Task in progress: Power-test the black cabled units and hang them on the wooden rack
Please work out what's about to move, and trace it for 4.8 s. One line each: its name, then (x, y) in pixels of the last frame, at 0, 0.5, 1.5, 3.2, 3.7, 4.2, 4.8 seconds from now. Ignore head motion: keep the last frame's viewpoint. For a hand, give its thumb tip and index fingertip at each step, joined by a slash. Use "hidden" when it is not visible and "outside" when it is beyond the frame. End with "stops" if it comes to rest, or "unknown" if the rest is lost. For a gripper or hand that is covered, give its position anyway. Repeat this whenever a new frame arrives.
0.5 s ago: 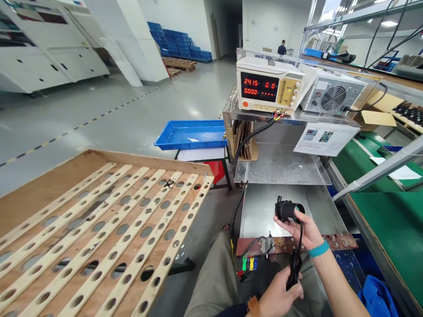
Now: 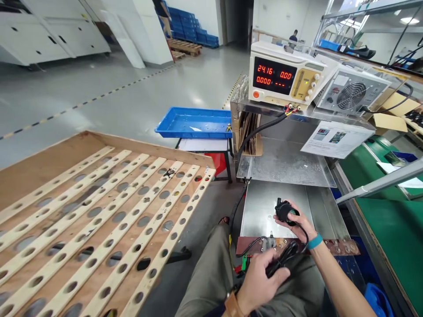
left hand: (289, 269)/(283, 268) (281, 228)/(283, 210) (280, 218)/(277, 221) (281, 225)/(277, 231) (286, 225)/(279, 230) (282, 225)/(277, 229) (283, 224)/(277, 228)
right hand: (289, 215)/(285, 203) (283, 224)/(281, 204) (276, 207)/(278, 203) stops

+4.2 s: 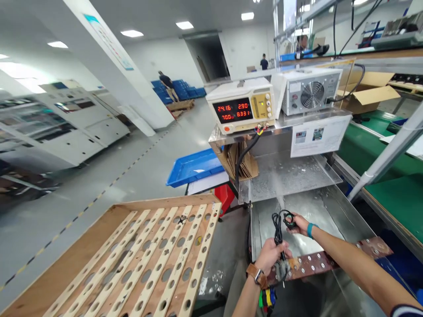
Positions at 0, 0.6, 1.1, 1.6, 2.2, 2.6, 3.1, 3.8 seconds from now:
black cylindrical pump unit with cable: (289, 220) (289, 220) (289, 220) (289, 214) (287, 212) stops
left hand: (288, 241)/(287, 246) (289, 240)/(287, 244) (280, 221)/(282, 225) (291, 226)/(289, 210) (290, 221)/(286, 213) (293, 220)/(288, 212) stops
right hand: (287, 220)/(287, 216) (287, 219)/(287, 215) (287, 219)/(288, 215) (286, 214)/(284, 220) (289, 203)/(284, 218) (293, 201)/(286, 215) stops

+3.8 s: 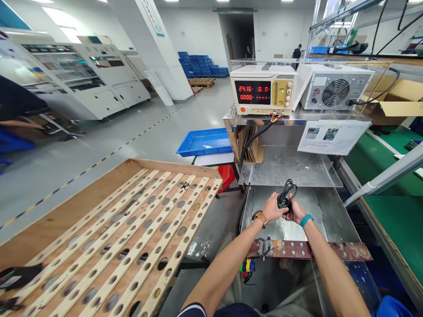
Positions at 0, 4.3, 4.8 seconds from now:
small black pump head cover: hidden (342, 240) (325, 234)

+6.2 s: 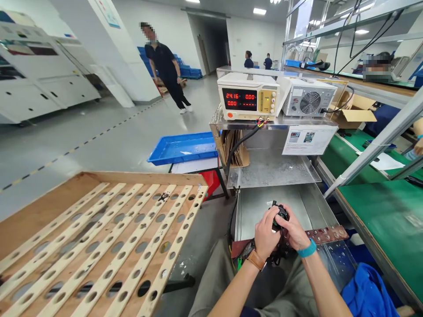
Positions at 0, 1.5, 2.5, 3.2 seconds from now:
black cylindrical pump unit with cable: (279, 218) (268, 206) (272, 206) (272, 208)
left hand: (277, 223)/(280, 210) (270, 214)/(269, 214) (270, 216)/(269, 223) (268, 218)/(267, 225)

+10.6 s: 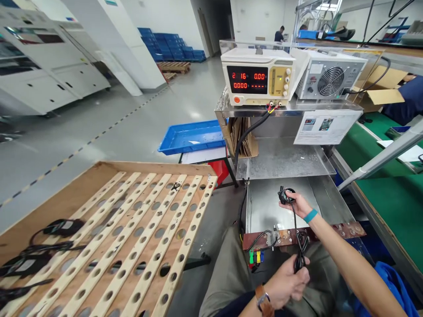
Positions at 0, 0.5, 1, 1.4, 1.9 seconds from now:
left hand: (310, 272)/(308, 263) (277, 209)/(276, 214) (280, 213)/(278, 220) stops
right hand: (285, 192)/(285, 192) (281, 202)/(280, 198) stops

